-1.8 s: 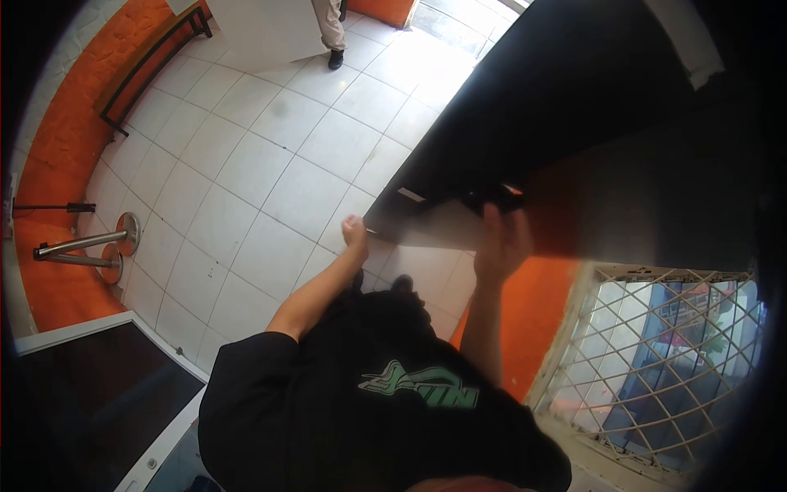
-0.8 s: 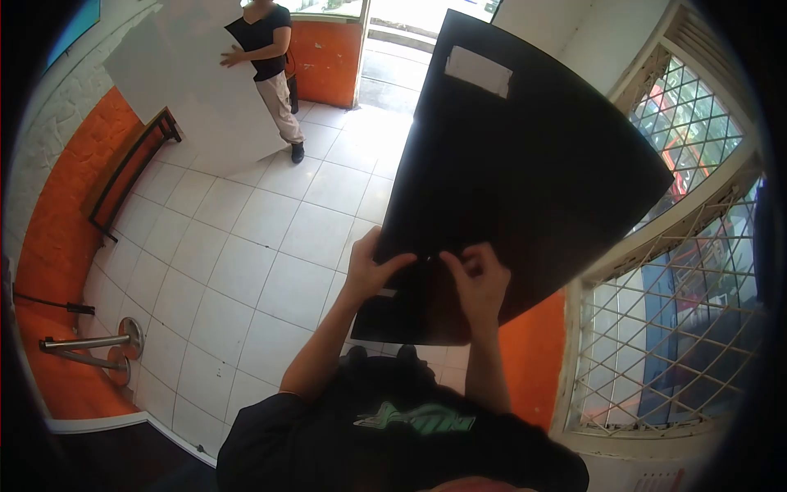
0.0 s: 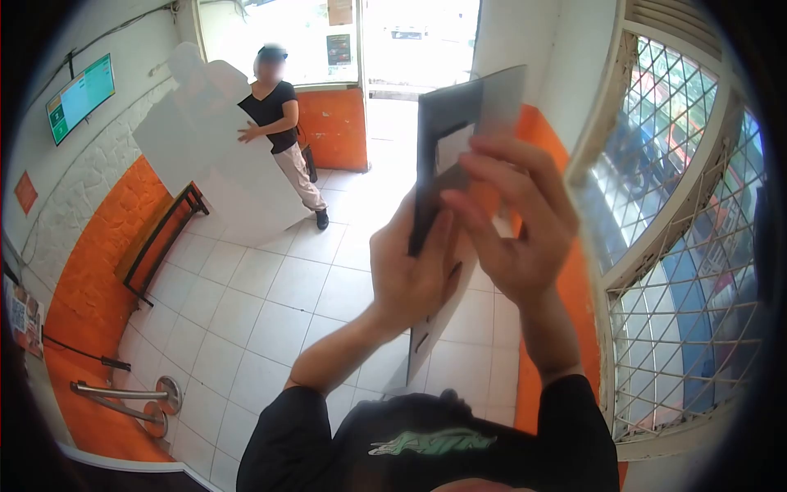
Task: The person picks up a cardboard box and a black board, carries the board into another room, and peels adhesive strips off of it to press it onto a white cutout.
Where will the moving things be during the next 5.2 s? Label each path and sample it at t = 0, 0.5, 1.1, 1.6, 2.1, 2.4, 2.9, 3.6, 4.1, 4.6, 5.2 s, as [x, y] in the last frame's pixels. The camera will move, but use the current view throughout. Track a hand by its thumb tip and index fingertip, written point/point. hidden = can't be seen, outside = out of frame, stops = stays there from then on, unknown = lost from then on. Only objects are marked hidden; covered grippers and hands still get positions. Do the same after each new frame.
large black board: [445, 228] [458, 200] [450, 199] [448, 192] [446, 194] [450, 199] [458, 206] [453, 204] [440, 196] [452, 210] [466, 222]
left hand: [447, 217]/[443, 187] [455, 237]/[448, 176] [452, 239]/[441, 182] [449, 234]/[438, 175] [448, 238]/[436, 179] [452, 245]/[440, 184] [459, 250]/[456, 208] [454, 252]/[445, 192] [454, 246]/[449, 210] [456, 253]/[455, 229] [463, 263]/[458, 215]
right hand: [457, 195]/[473, 162] [474, 201]/[483, 179] [469, 201]/[475, 187] [467, 193]/[468, 178] [464, 197]/[467, 180] [463, 208]/[475, 189] [459, 225]/[487, 196] [466, 211]/[482, 191] [457, 229]/[456, 203] [472, 198]/[467, 174] [492, 201]/[482, 190]

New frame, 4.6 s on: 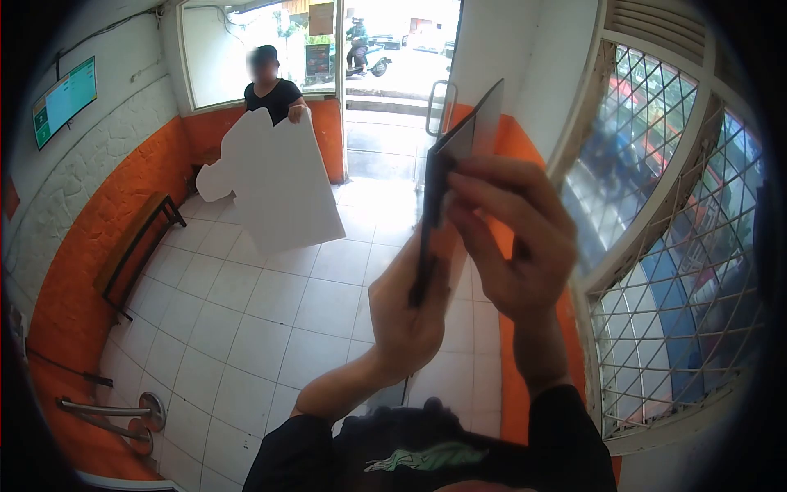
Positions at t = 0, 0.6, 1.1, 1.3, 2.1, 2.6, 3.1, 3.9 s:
large black board: [440, 221] [454, 233] [454, 232] [452, 232] [450, 229] [456, 233] [458, 237] [444, 245]
left hand: [444, 263]/[442, 240] [451, 272]/[445, 226] [451, 272]/[445, 225] [449, 270]/[443, 223] [445, 267]/[435, 221] [449, 270]/[442, 225] [452, 270]/[446, 231] [442, 266]/[436, 225]
right hand: [461, 209]/[458, 186] [481, 212]/[472, 202] [477, 212]/[473, 205] [471, 210]/[470, 199] [455, 200]/[460, 186] [456, 219]/[466, 198] [462, 204]/[469, 192] [436, 204]/[456, 193]

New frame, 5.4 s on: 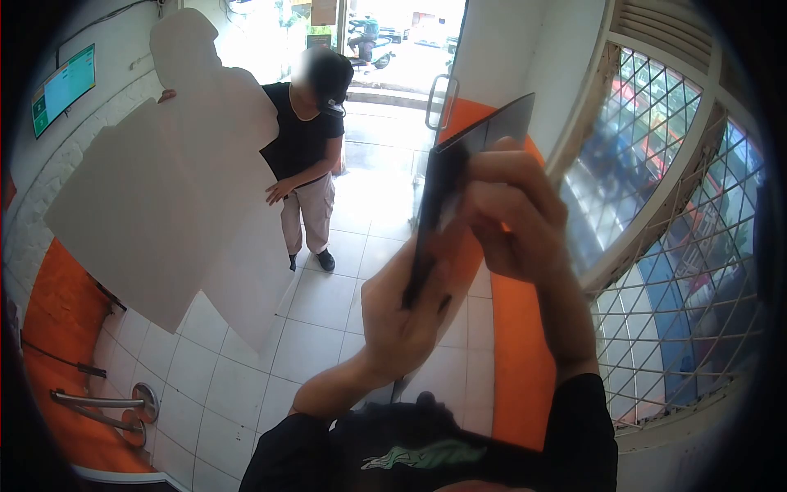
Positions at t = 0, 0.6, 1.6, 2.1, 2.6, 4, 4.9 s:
large black board: [455, 244] [452, 279] [393, 298] [405, 274] [408, 292] [473, 216] [357, 100]
left hand: [443, 265]/[437, 227] [415, 213]/[418, 223] [332, 223]/[336, 208] [311, 218]/[304, 226] [323, 230]/[275, 229] [655, 222]/[562, 218] [358, 35]/[291, 35]
right hand: [452, 213]/[465, 199] [442, 219]/[449, 214] [387, 253]/[391, 242] [342, 242]/[353, 222] [328, 249]/[341, 215] [605, 213]/[569, 236] [387, 63]/[375, 59]

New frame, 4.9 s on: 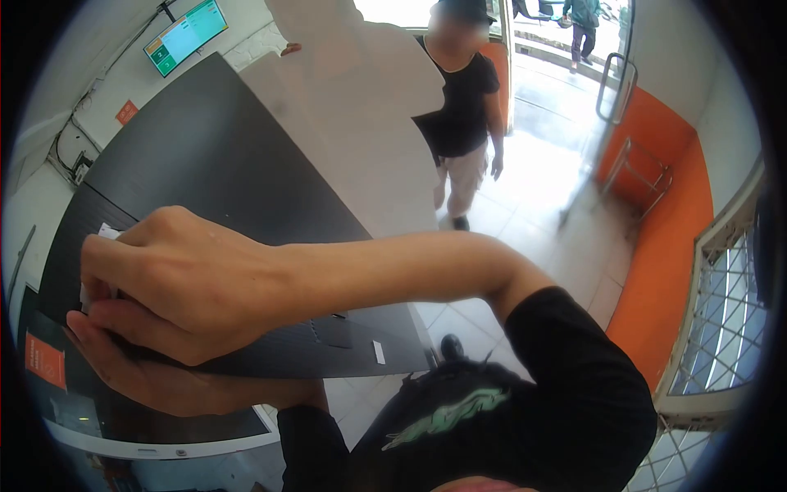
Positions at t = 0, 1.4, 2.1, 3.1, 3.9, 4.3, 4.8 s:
large black board: [252, 209] [292, 176] [273, 163] [260, 190] [276, 169] [282, 263] [200, 429]
left hand: [78, 326]/[81, 282] [202, 217]/[191, 213] [213, 234]/[202, 226] [206, 240]/[193, 234] [200, 279]/[175, 276] [179, 434]/[151, 433] unknown
right hand: [115, 319]/[116, 296] [356, 94]/[367, 74] [246, 225]/[229, 200] [235, 209]/[226, 193] [228, 227]/[214, 215] [299, 110]/[296, 107] [271, 241]/[258, 246]

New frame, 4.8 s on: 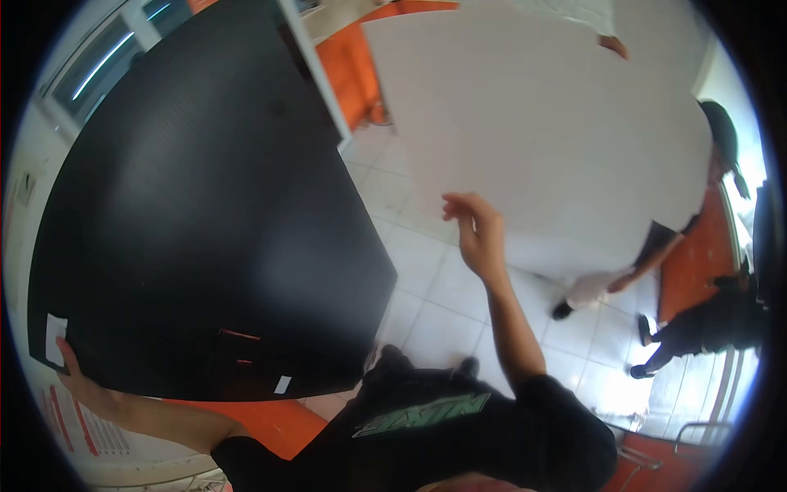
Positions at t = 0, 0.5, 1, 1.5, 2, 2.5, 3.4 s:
large black board: [221, 246] [208, 385] [185, 354] [129, 302] [111, 213] [141, 168] [182, 109]
left hand: [61, 342]/[62, 335] [139, 452]/[124, 448] [146, 399]/[131, 417] [93, 297]/[88, 301] [83, 211]/[83, 209] [146, 187]/[141, 185] [185, 124]/[186, 124]
right hand: [466, 211]/[452, 201] [377, 348]/[369, 350] [284, 353]/[272, 330] [200, 314]/[183, 298] [173, 246]/[167, 233] [169, 206]/[168, 196] [232, 108]/[236, 104]

